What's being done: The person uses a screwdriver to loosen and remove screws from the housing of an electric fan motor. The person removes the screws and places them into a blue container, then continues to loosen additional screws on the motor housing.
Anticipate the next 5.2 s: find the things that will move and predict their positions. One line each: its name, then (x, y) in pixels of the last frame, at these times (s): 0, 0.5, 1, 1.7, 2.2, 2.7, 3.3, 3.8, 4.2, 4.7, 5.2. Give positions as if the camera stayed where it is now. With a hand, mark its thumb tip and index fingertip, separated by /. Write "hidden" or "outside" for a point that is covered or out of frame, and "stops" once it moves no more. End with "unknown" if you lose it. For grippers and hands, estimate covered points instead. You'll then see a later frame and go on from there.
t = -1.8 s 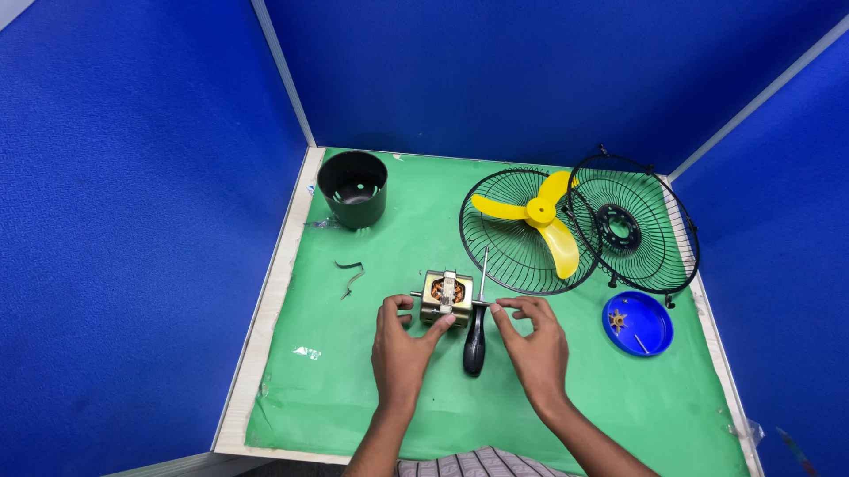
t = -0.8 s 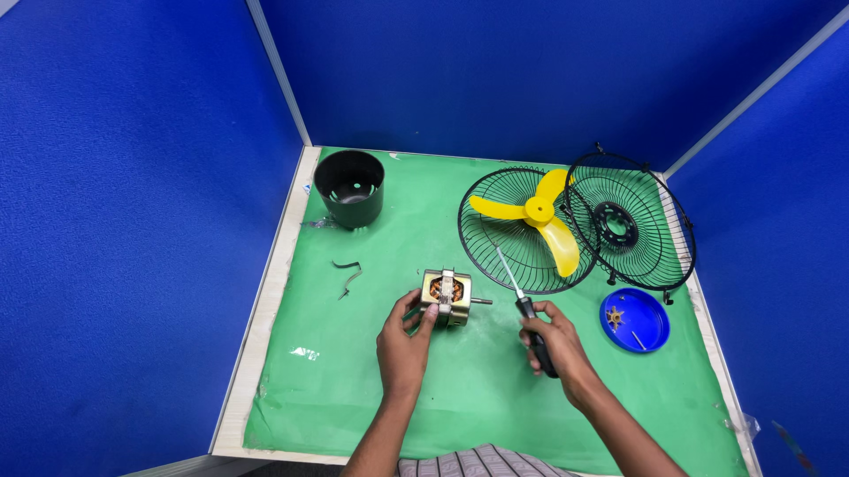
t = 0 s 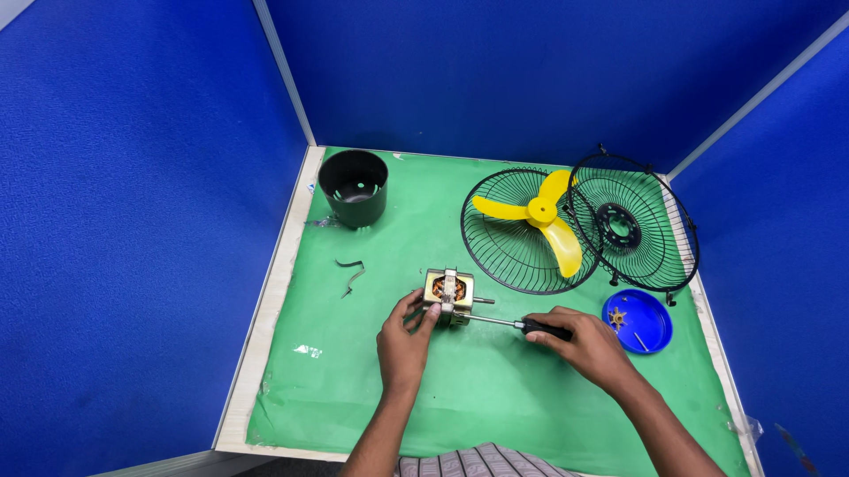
black-handled screwdriver: (524, 325) (524, 322) (527, 326) (522, 320) (511, 294) (515, 287) (511, 317) (514, 313) stops
metal fan motor: (448, 295) (449, 295) (449, 296) (448, 294) (446, 269) (449, 264) (445, 281) stops
left hand: (436, 308)/(419, 290) (436, 309)/(418, 291) (436, 308)/(418, 290) (433, 306)/(417, 288) (433, 253)/(421, 248) (434, 245)/(425, 241) (426, 283)/(420, 266) (426, 284)/(416, 268) (427, 291)/(417, 264) stops
right hand: (528, 341)/(531, 323) (530, 337)/(531, 319) (532, 340)/(534, 322) (527, 336)/(530, 318) (510, 308)/(524, 299) (514, 302)/(528, 287) (513, 329)/(525, 315) (520, 329)/(525, 318) (521, 327)/(527, 310) (527, 323)/(537, 318) (532, 307)/(534, 313)

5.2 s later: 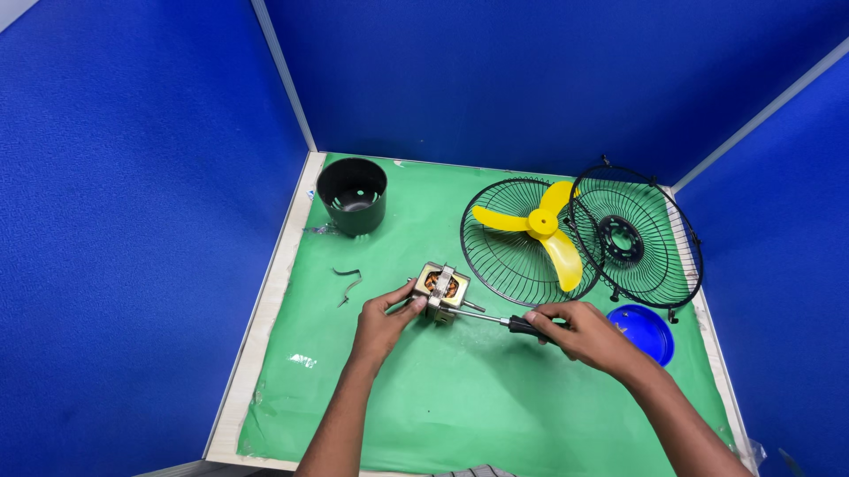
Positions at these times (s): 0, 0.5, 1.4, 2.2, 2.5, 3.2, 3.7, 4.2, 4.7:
right hand: (528, 323)/(530, 329) (524, 334)/(529, 319) (522, 341)/(533, 323) (525, 338)/(534, 321) stops

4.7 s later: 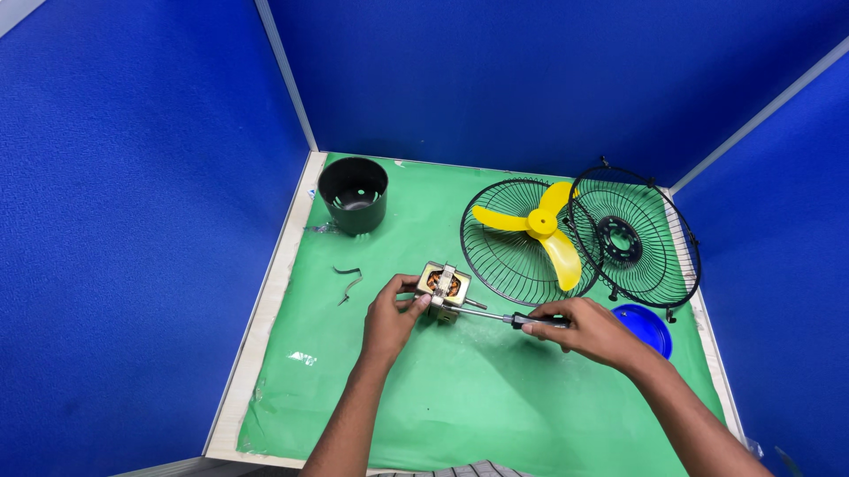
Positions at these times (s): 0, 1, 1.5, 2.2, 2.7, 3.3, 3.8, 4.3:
black-handled screwdriver: (515, 319) (515, 317) (515, 320) (516, 340) (516, 337) (515, 345) (521, 343) (570, 328)
left hand: (428, 299)/(418, 282) (430, 299)/(419, 285) (429, 299)/(418, 285) (429, 301)/(418, 288) (432, 301)/(418, 292) (430, 302)/(418, 291) (432, 301)/(421, 283) (474, 304)/(443, 251)
right hand: (526, 331)/(531, 329) (527, 327)/(532, 325) (524, 333)/(530, 330) (521, 340)/(527, 359) (521, 350)/(526, 354) (521, 346)/(519, 362) (527, 345)/(530, 361) (556, 335)/(570, 351)

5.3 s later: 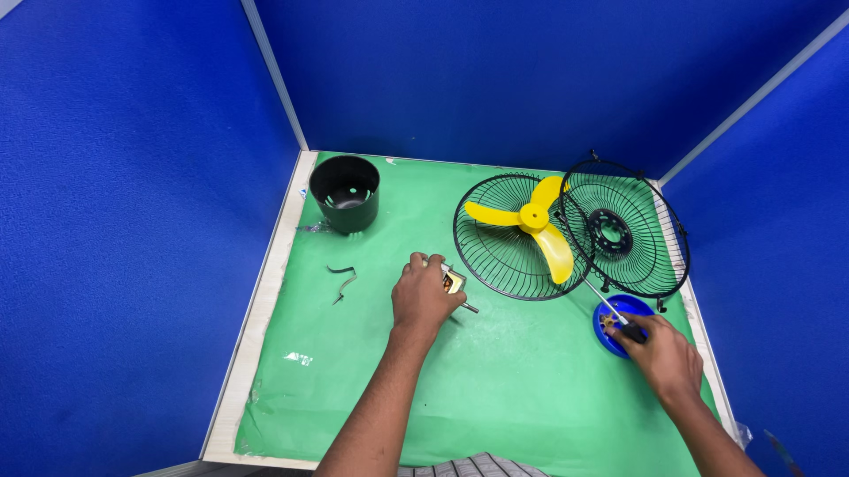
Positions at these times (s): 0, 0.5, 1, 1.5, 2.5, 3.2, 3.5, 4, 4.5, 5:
black-handled screwdriver: (626, 325) (641, 328) (634, 339) (641, 330) (627, 319) (544, 282) (524, 260) (498, 235) (491, 260) (494, 279)
metal fan motor: (439, 286) (438, 286) (440, 287) (439, 286) (417, 284) (426, 290) (435, 259) (450, 257) (452, 280) (453, 299)
left hand: (459, 299)/(440, 261) (457, 299)/(439, 260) (458, 300)/(440, 261) (458, 300)/(439, 261) (422, 283)/(394, 261) (431, 290)/(405, 277) (451, 270)/(415, 248) (473, 269)/(440, 238) (472, 294)/(443, 262) (471, 314)/(447, 280)
right hand: (610, 334)/(632, 320) (631, 340)/(649, 327) (623, 350)/(645, 342) (625, 344)/(649, 333) (610, 334)/(616, 332) (529, 297)/(527, 294) (501, 270)/(496, 265) (479, 248)/(483, 250) (475, 272)/(480, 277) (475, 288)/(474, 291)

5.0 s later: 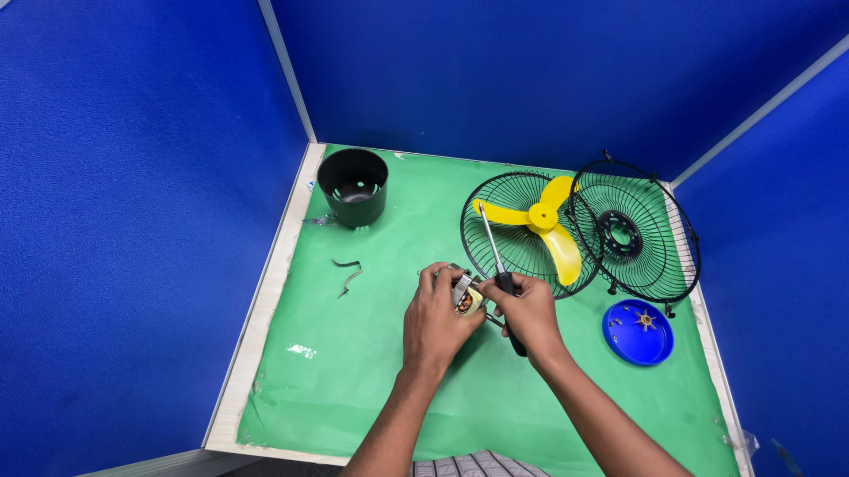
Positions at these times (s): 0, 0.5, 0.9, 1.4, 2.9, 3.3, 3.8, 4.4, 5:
black-handled screwdriver: (503, 277) (502, 284) (502, 292) (502, 296) (510, 310) (644, 319) (653, 333) (652, 336) (660, 334)
metal fan motor: (462, 295) (461, 299) (462, 303) (465, 309) (464, 321) (459, 315) stops
left hand: (480, 311)/(456, 276) (479, 316)/(455, 279) (479, 322)/(458, 284) (481, 329)/(463, 289) (461, 300)/(452, 296) (445, 295)/(439, 296) stops
right hand: (484, 285)/(482, 288) (483, 293)/(481, 297) (483, 299)/(483, 303) (480, 302)/(482, 309) (489, 310)/(510, 336) (621, 321)/(635, 313) (625, 350)/(632, 348) (625, 347)/(632, 349) (640, 344)/(649, 339)

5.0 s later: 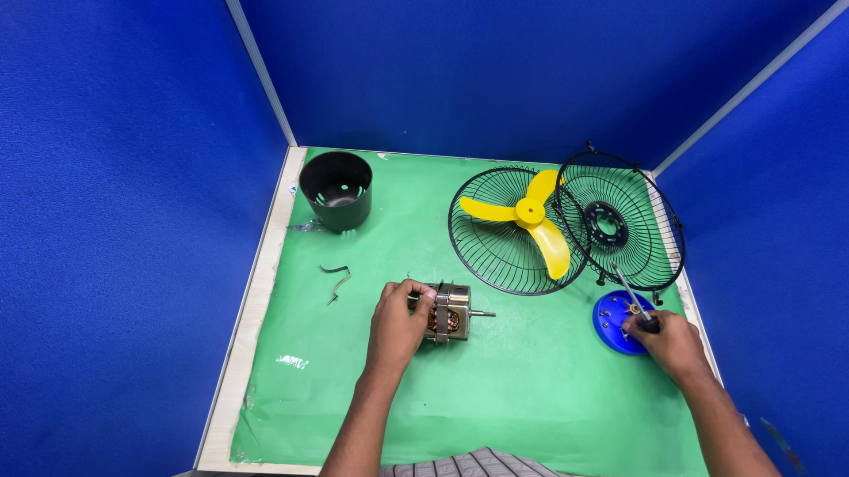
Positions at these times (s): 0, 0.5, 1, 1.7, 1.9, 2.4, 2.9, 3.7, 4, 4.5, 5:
black-handled screwdriver: (645, 318) (645, 325) (641, 327) (589, 282) (538, 302) (525, 303) (507, 272) (476, 280) (481, 279) (481, 285) (486, 286)
metal fan motor: (444, 311) (444, 313) (442, 311) (450, 320) (448, 318) (458, 294) stops
left hand: (431, 294)/(426, 296) (430, 293)/(424, 294) (429, 291)/(424, 292) (433, 311)/(430, 308) (431, 317)/(426, 315) (440, 284)/(436, 283) (439, 274)/(434, 274) (456, 268)/(443, 269) (456, 272)/(446, 281) (452, 282)/(450, 288) (434, 278)/(429, 281)
right hand: (626, 330)/(635, 324) (621, 334)/(637, 331) (617, 333)/(631, 327) (561, 281)/(564, 274) (510, 304)/(510, 302) (500, 298)/(497, 296) (482, 273)/(485, 268) (456, 283)/(457, 267) (455, 281)/(454, 272) (455, 287)/(452, 274) (459, 286)/(458, 277)

